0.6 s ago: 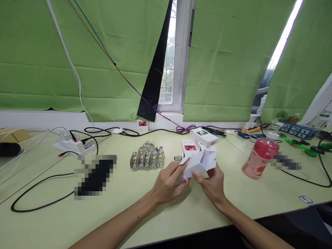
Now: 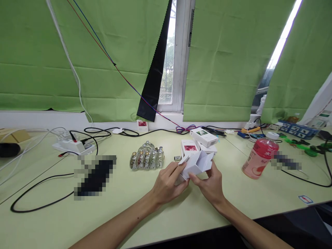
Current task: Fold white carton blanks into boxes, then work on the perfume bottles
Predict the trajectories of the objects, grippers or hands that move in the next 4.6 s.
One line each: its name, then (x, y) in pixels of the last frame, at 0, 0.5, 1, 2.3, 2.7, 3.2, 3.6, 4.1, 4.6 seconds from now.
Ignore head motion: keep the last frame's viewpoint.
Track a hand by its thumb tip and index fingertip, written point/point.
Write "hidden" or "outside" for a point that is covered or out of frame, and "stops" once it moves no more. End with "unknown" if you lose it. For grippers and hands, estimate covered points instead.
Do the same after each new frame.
white carton with green picture: (196, 163) (196, 163) (196, 164) (195, 165) (194, 166) (191, 166) stops
right hand: (190, 173)/(197, 162) (190, 172)/(197, 160) (190, 173)/(205, 151) (192, 171)/(206, 158) (190, 172)/(204, 159) (188, 173)/(200, 161) (187, 174)/(198, 162) (187, 174)/(195, 161) (187, 173)/(191, 160)

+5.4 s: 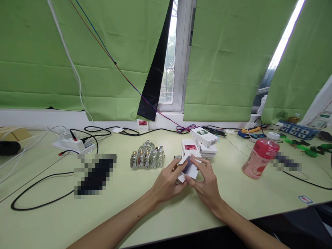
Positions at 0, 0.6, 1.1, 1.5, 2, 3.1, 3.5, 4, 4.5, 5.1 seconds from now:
white carton with green picture: (188, 167) (187, 166) (187, 165) (186, 165) (185, 164) (184, 163) (183, 161) (182, 160) (179, 160) (177, 160)
left hand: (185, 175)/(190, 161) (185, 173)/(189, 161) (184, 173)/(187, 163) (185, 173)/(187, 163) (183, 173)/(186, 163) (182, 172)/(186, 163) (183, 171)/(184, 159) (182, 168)/(182, 159) (180, 165)/(178, 153) (178, 160)/(172, 148)
right hand: (187, 173)/(189, 159) (186, 173)/(188, 159) (186, 173)/(188, 160) (186, 173)/(187, 160) (185, 175)/(186, 158) (182, 178)/(191, 153) (182, 178)/(194, 152) (183, 177)/(193, 153) (185, 175)/(193, 153) (186, 175)/(192, 156)

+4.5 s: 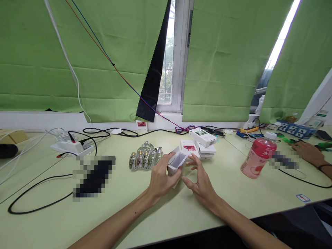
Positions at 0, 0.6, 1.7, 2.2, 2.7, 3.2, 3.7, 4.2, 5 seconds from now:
white carton with green picture: (178, 160) (175, 160) (184, 160) (187, 158) (189, 156) (189, 154) (190, 151) (190, 149) (190, 148)
left hand: (178, 166)/(177, 154) (176, 161)/(171, 149) (181, 173)/(194, 166) (181, 174)/(194, 166) (182, 174)/(193, 166) (184, 173)/(190, 164) (186, 173)/(187, 157) stops
right hand: (183, 176)/(192, 154) (184, 175)/(191, 156) (190, 164)/(190, 154) (190, 165)/(190, 159) (191, 163)/(190, 163) (191, 165)/(191, 162) (193, 162)/(192, 159) (194, 161)/(194, 159) (195, 163)/(197, 159)

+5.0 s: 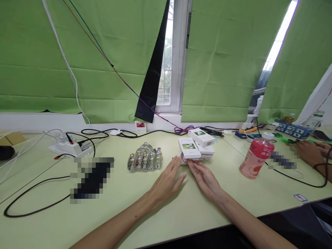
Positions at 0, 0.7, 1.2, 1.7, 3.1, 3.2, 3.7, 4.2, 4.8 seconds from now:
left hand: (184, 176)/(184, 157) (184, 177)/(186, 179) (180, 173)/(184, 174) (185, 179)/(186, 183) (124, 141)/(136, 145) (126, 140)/(139, 145) (126, 139)/(140, 143) (133, 136)/(146, 143) (133, 137)/(146, 144)
right hand: (193, 164)/(196, 160) (180, 180)/(181, 182) (180, 185)/(178, 188) (181, 187)/(177, 190) (151, 165)/(164, 151) (149, 162)/(164, 149) (163, 141)/(159, 143) (162, 141)/(154, 145) (161, 141)/(153, 147)

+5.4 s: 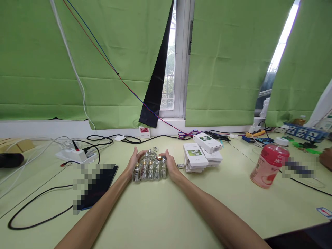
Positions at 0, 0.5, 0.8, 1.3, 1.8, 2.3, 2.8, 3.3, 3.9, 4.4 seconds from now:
bunch of small glass perfume bottles: (150, 168) (152, 170) (155, 171) stops
left hand: (139, 145)/(150, 152) (141, 147)/(151, 154) (142, 148)/(153, 154) (139, 145)/(149, 153) (153, 142)/(156, 152) (147, 159)/(148, 158) (145, 157)/(144, 158) (141, 156)/(139, 158) (146, 160)/(146, 160) (146, 159)/(147, 162)
right hand: (166, 148)/(158, 155) (168, 150)/(160, 156) (171, 151)/(162, 157) (172, 152)/(165, 155) (173, 153)/(165, 154) (173, 154)/(165, 156) (174, 155)/(166, 157) (173, 156)/(165, 157) (174, 156)/(166, 158) (171, 157)/(165, 159)

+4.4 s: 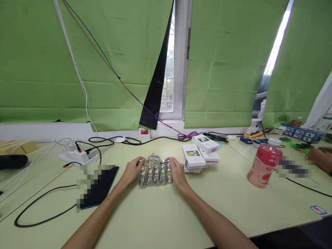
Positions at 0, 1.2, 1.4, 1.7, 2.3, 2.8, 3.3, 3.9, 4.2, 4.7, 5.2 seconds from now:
left hand: (146, 159)/(147, 163) (139, 152)/(144, 157) (139, 152)/(146, 159) (143, 154)/(148, 162) (145, 155)/(149, 165) (144, 155)/(148, 165) (143, 155)/(148, 165) (142, 155)/(148, 164) (142, 155)/(148, 164) (152, 161)/(155, 160) (161, 167)/(165, 164)
right hand: (171, 158)/(164, 160) (165, 161)/(160, 158) (165, 161)/(160, 158) (165, 161)/(161, 159) (164, 163)/(162, 159) (157, 174)/(162, 157) (155, 178)/(163, 155) (158, 173)/(163, 157) (158, 173)/(163, 157) (159, 172)/(163, 156) (164, 167)/(165, 156)

